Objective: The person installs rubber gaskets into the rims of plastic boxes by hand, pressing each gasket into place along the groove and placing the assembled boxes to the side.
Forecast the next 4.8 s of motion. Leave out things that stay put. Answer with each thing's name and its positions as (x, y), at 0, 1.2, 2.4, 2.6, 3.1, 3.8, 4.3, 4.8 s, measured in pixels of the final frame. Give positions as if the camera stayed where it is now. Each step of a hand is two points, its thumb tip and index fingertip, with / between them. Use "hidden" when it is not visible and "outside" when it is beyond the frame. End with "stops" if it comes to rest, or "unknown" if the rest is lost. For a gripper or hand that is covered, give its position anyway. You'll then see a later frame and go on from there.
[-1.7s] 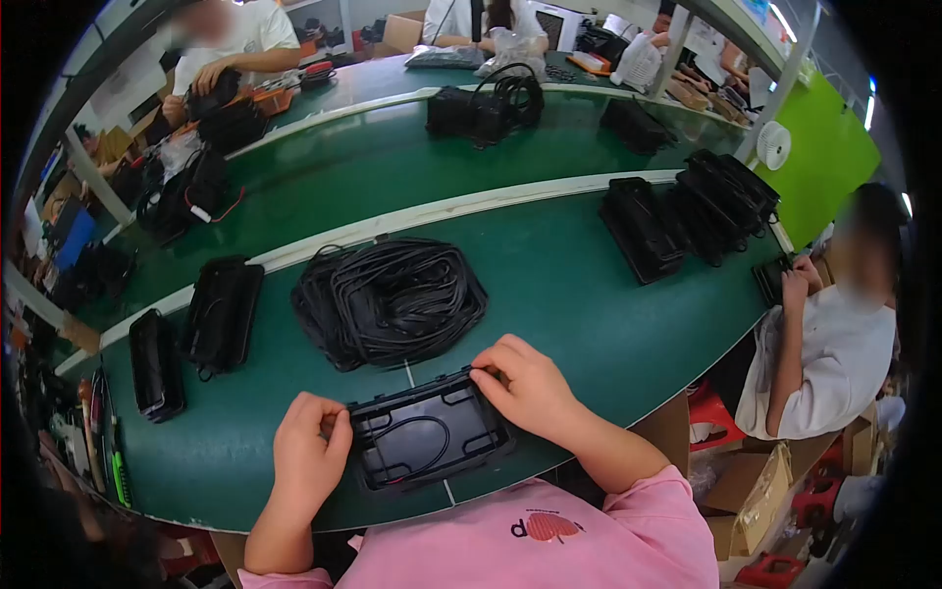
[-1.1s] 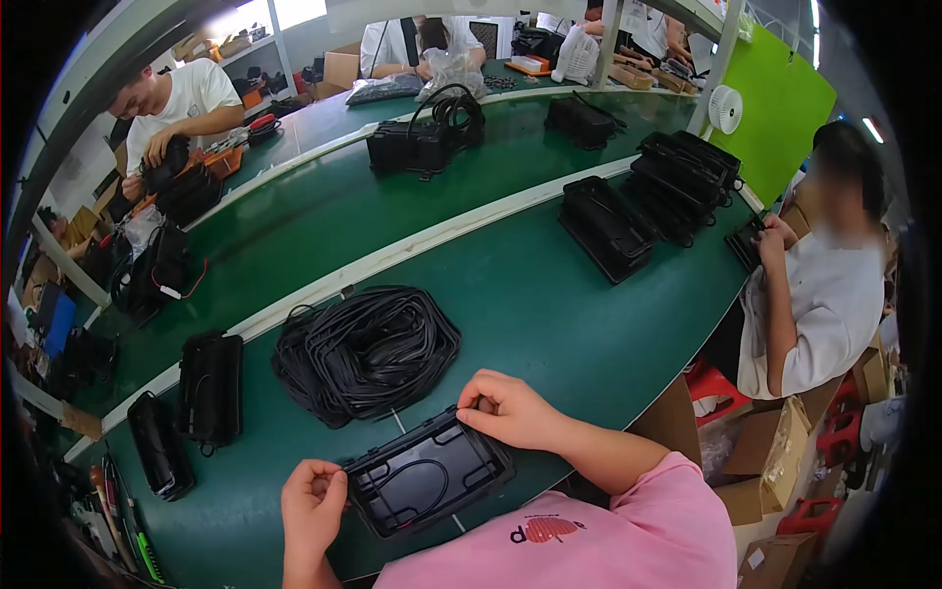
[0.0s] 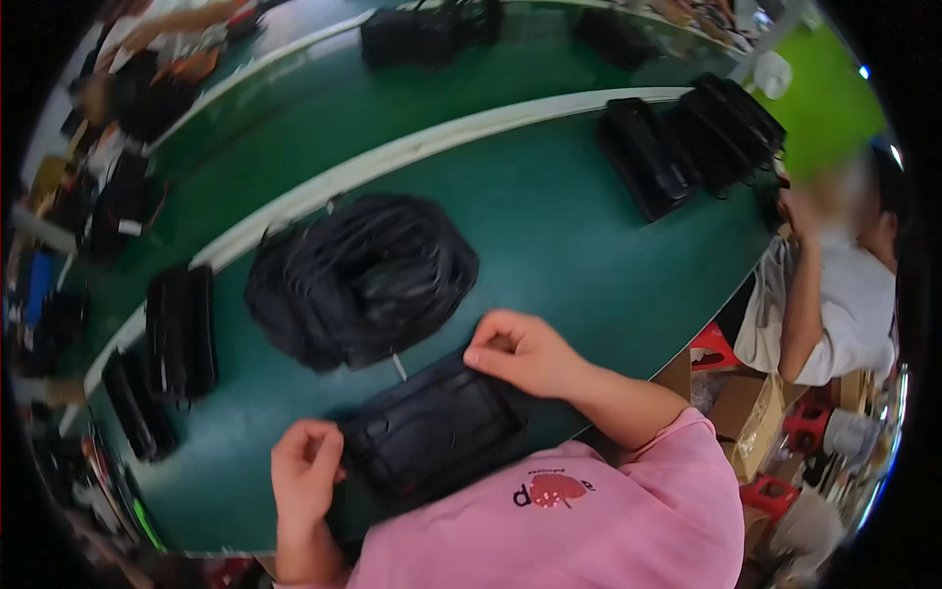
left hand: (333, 432)/(334, 434) (331, 435)/(327, 431) (337, 428)/(334, 432) (340, 428)/(335, 430) (393, 397)/(386, 387) (353, 467)/(347, 450) (351, 467)/(344, 457) (356, 467)/(342, 457)
right hand: (467, 360)/(474, 356) (477, 353)/(479, 347) (471, 350)/(476, 348) (472, 353)/(477, 348) (427, 384)/(437, 369) (523, 369)/(488, 361) (517, 371)/(483, 367) (534, 373)/(501, 369)

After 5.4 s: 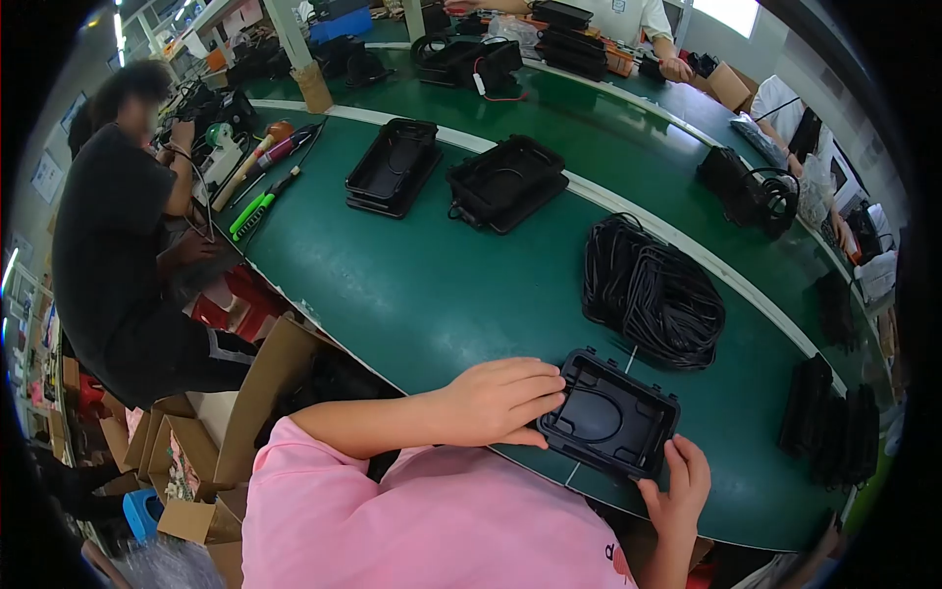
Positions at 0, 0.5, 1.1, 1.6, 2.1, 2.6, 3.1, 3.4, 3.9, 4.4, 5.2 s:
black plastic box with cable: (609, 417) (615, 402) (616, 401) (614, 402) (617, 400) (616, 402) (616, 401) (616, 401) (624, 397) stops
black rubber gasket: (624, 378) (630, 365) (633, 365) (632, 367) (633, 364) (632, 365) (632, 365) (632, 365) stops
left hand: (539, 444)/(560, 394) (543, 432)/(556, 401) (537, 418)/(552, 407) (532, 416)/(547, 411) (535, 414)/(553, 403) (535, 417)/(548, 409) (535, 413)/(557, 408) (535, 414)/(553, 404) (537, 417)/(551, 403) (529, 416)/(548, 405) (599, 416)/(628, 353)
right hand: (640, 484)/(668, 443) (645, 475)/(666, 449) (643, 471)/(658, 459) (639, 478)/(646, 462) (641, 479)/(647, 463) (641, 478)/(647, 461) (640, 479)/(642, 461) (637, 483)/(642, 463) (572, 452)/(584, 424) (571, 450)/(580, 422) (607, 430)/(651, 379)

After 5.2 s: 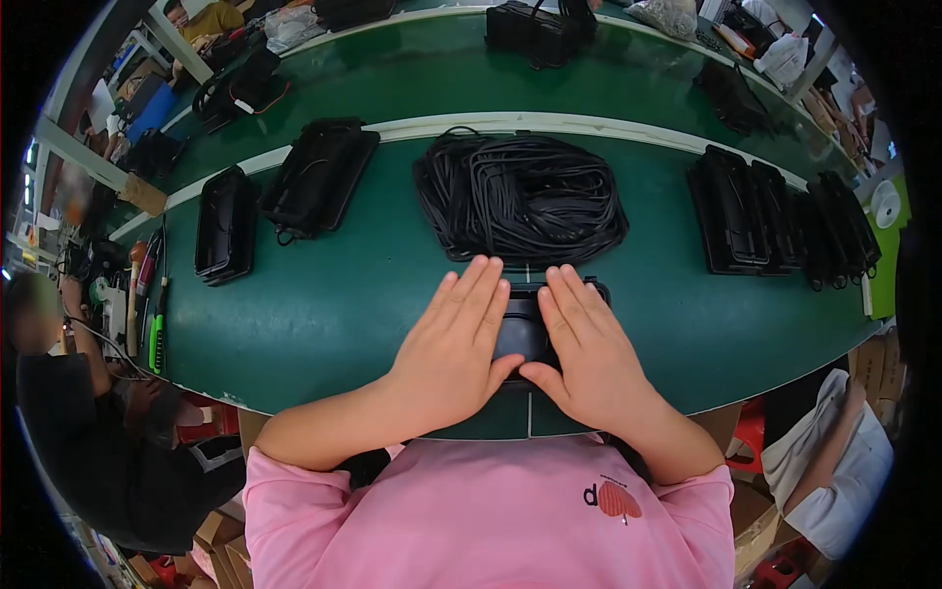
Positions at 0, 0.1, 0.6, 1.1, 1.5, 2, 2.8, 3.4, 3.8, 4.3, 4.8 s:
black plastic box with cable: (527, 331) (526, 330) (522, 350) (522, 356) (439, 359) (300, 149) stops
black rubber gasket: (525, 289) (526, 285) (493, 293) (458, 302) (428, 309) hidden hidden hidden hidden hidden hidden
black plastic box with cable: (730, 208) (730, 208) (730, 208) (730, 208) (730, 208) (730, 208) (605, 376) (544, 359) stops
left hand: (510, 361)/(501, 284) (513, 360)/(505, 286) (499, 370)/(497, 303) (514, 386)/(507, 299) (421, 417)/(402, 317) (290, 158)/(250, 115) (384, 187)/(386, 166) (487, 181)/(484, 174) (507, 127)/(508, 131) (454, 147)/(445, 130) (440, 220)/(436, 205)
right hand: (526, 372)/(547, 295) (523, 369)/(546, 292) (514, 389)/(529, 307) (508, 388)/(523, 303) (594, 373)/(603, 306) (680, 288)/(696, 253) (650, 441)/(651, 430) (626, 273)/(632, 264) (562, 167)/(569, 158) (603, 190)/(604, 143) (516, 163)/(491, 132)

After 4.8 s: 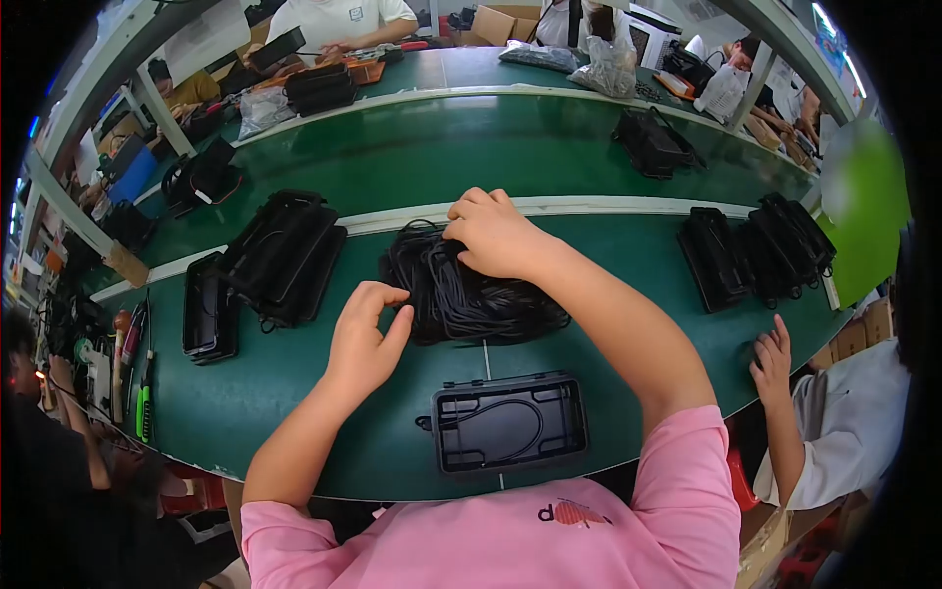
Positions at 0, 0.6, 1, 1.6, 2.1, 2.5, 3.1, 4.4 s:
bunch of black rubber gaskets: (468, 272) (522, 278) (756, 328) (791, 339) hidden hidden hidden (799, 327)
black rubber gasket: hidden hidden hidden hidden hidden hidden (484, 263) (676, 178)
left hand: (405, 311)/(401, 299) (477, 274)/(491, 250) (471, 281)/(483, 266) (457, 282)/(471, 262) (481, 456)/(471, 378) (481, 408)/(482, 372) (442, 277)/(443, 265) (501, 251)/(510, 212)
right hand: (470, 253)/(445, 226) (564, 267)/(544, 248) (812, 276)/(804, 249) (831, 346)/(847, 313) (550, 413)/(552, 355) (542, 387)/(539, 366) (529, 266)/(530, 257) (694, 159)/(693, 152)

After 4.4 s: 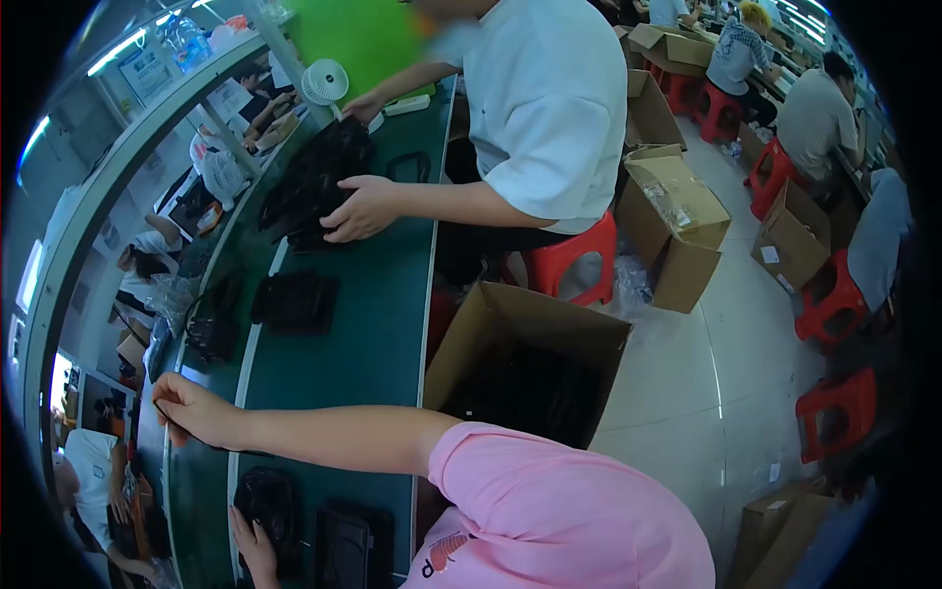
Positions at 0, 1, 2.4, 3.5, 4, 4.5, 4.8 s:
black rubber gasket: (171, 423) (244, 522) (319, 553) (324, 548) (321, 548) (323, 546) (311, 553)
left hand: (242, 513)/(221, 494) (215, 563)/(216, 556) (319, 587)/outside (320, 586)/(319, 584) (321, 586)/(322, 587) (318, 584)/(322, 587) outside
right hand: (158, 404)/(155, 403) (268, 485)/(256, 483) (326, 506)/(319, 505) (324, 500)/(324, 494) (321, 499)/(324, 494) (324, 502)/(329, 495) (344, 506)/(332, 507)

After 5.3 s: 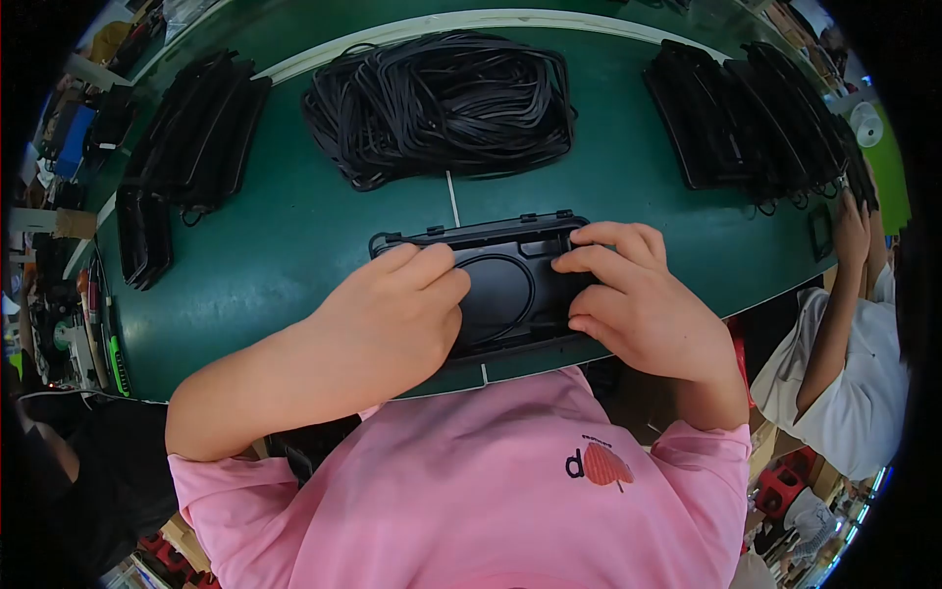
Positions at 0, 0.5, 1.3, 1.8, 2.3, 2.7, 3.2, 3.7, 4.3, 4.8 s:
left hand: (427, 349)/(424, 330) (395, 387)/(401, 369) (389, 239)/(389, 245) (393, 240)/(392, 244) (404, 347)/(390, 291) (420, 395)/(375, 304) (431, 397)/(387, 327) (426, 394)/(384, 329) (441, 245)/(441, 233) (441, 247)/(436, 237)
right hand: (584, 329)/(590, 320) (597, 312)/(595, 296) (568, 212)/(569, 232) (556, 210)/(570, 228) (594, 316)/(595, 260) (584, 349)/(594, 276) (560, 236)/(559, 217) (519, 228)/(551, 227) (514, 224)/(530, 221) (526, 220)/(532, 226)

